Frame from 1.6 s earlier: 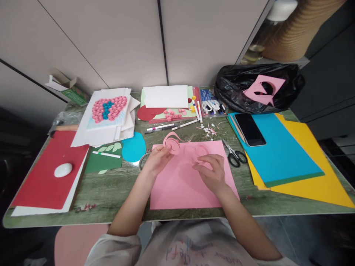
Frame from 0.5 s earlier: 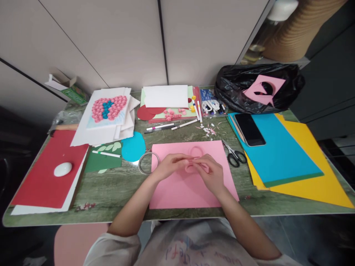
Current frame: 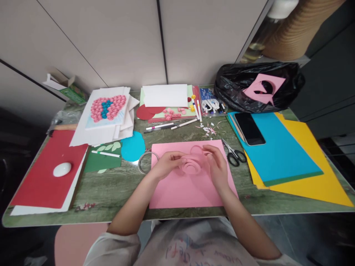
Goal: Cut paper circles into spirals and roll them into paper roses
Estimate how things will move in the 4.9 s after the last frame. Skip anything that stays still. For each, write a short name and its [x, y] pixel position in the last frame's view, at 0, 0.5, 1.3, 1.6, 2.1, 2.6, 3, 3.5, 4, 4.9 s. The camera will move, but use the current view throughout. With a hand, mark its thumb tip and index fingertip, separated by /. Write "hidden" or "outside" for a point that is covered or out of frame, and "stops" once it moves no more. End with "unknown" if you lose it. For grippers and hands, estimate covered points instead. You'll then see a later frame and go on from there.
pink paper spiral: [192, 163] [194, 157] [195, 155] [193, 157] [192, 156] [196, 155] [205, 161] [188, 162] [196, 169] [194, 174]
left hand: [188, 161]/[190, 158] [185, 153]/[185, 146] [184, 151]/[189, 150] [189, 158]/[189, 153] [189, 158]/[188, 156] [184, 165]/[190, 162] [190, 171]/[200, 168] [177, 148]/[194, 148] [186, 153]/[199, 157] [180, 181]/[185, 169]
right hand: [207, 154]/[203, 148] [197, 158]/[198, 158] [200, 158]/[200, 153] [197, 160]/[198, 155] [197, 159]/[197, 155] [208, 150]/[193, 162] [213, 148]/[199, 150] [182, 172]/[187, 151] [202, 157]/[198, 148] [215, 172]/[210, 164]

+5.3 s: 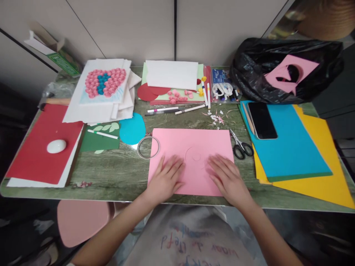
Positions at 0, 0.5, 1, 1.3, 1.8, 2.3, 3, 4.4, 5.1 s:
roll of double-sided tape: [148, 147] [148, 147] [148, 147] [148, 147] [148, 147] [148, 147] [146, 151] [180, 197] [179, 198]
left hand: [184, 184]/[188, 165] [177, 166]/[186, 161] [173, 168]/[181, 160] [185, 196]/[189, 175] [178, 190]/[190, 176] [192, 201]/[192, 180] [150, 158]/[149, 155] [189, 208]/[191, 207] [186, 217]/[190, 219]
right hand: [212, 176]/[207, 161] [213, 177]/[209, 164] [210, 193]/[202, 184] [208, 195]/[201, 188] [207, 199]/[205, 187] [202, 195]/[204, 178] [208, 191]/[211, 177] [202, 200]/[197, 199] [198, 205]/[198, 208]

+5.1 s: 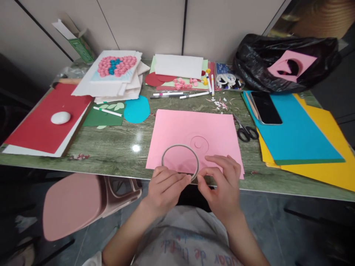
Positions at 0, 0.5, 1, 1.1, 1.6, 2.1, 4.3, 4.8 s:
roll of double-sided tape: [180, 163] [142, 142] stops
left hand: [186, 184]/[192, 183] [151, 154]/[149, 146] [193, 160]/[195, 149] [195, 160]/[196, 148] [195, 160]/[196, 150] [194, 159]/[196, 151] [208, 178]/[213, 161] [191, 156]/[196, 146]
right hand: [200, 171]/[200, 174] [219, 146]/[216, 148] [208, 137]/[204, 144] [206, 136]/[203, 143] [202, 138]/[197, 147] [200, 138]/[198, 147] unknown

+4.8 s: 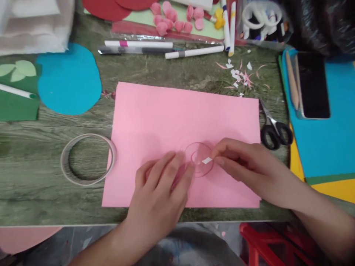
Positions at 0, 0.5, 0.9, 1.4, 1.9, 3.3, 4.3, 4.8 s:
small white piece of tape: [207, 160] [199, 161] [198, 161] [198, 160] [198, 160] [198, 158] [194, 157] [194, 157]
left hand: [183, 183]/[193, 165] [181, 183]/[192, 165] [181, 182]/[192, 165] [184, 181]/[192, 166] [186, 183]/[195, 164] [184, 181]/[196, 164] [193, 199]/[199, 176] [195, 209]/[197, 183]
right hand: [214, 160]/[210, 164] [207, 161]/[204, 167] [205, 160]/[202, 164] [206, 160]/[202, 163] [208, 161]/[204, 164] [211, 181]/[201, 162] [227, 172]/[208, 153] [207, 146]/[210, 131]

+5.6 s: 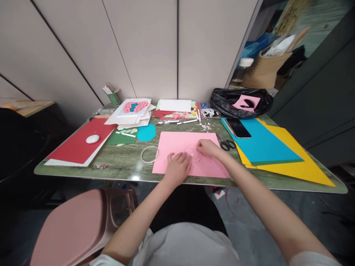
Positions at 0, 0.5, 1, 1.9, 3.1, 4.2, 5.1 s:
pink paper spiral: [192, 154] [192, 154] [191, 153] [190, 147] [187, 141] [190, 144] [191, 144]
wooden pointed craft stick: [229, 128] [229, 128] [229, 128] [229, 128] [227, 118] [207, 131] [207, 129]
left hand: [190, 164]/[193, 157] [184, 145]/[184, 144] [185, 144]/[185, 146] [192, 138]/[190, 141] [186, 131]/[181, 133] [191, 137]/[186, 139] [194, 144]/[192, 140]
right hand: [196, 150]/[196, 147] [198, 150]/[198, 148] [199, 144]/[198, 145] [194, 141]/[192, 144] [230, 118]/[231, 117] [209, 119]/[207, 122] [209, 119]/[205, 118]

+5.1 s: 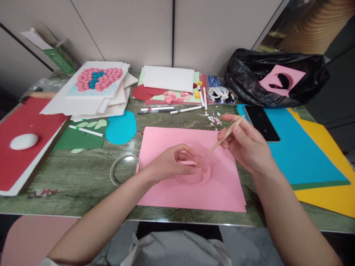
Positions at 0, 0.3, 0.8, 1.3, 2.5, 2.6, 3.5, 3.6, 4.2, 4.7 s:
wooden pointed craft stick: [224, 137] [224, 138] [223, 139] [228, 138] [235, 141] [231, 137] [231, 135] [232, 135] [232, 135] [242, 119]
left hand: [198, 172]/[194, 159] [199, 173]/[196, 161] [199, 165]/[192, 155] [198, 161]/[191, 156] [197, 158]/[193, 155] [196, 156]/[191, 154] [196, 157]/[194, 151] [195, 156]/[193, 151] [195, 153]/[191, 152] [191, 150]/[188, 147]
right hand: [235, 125]/[224, 118] [232, 125]/[227, 124] [235, 124]/[232, 127] [240, 125]/[238, 128] [238, 131]/[243, 129] [223, 140]/[233, 127] [217, 141]/[231, 130] [218, 141]/[231, 130] [218, 141]/[229, 127] [242, 131]/[247, 118]

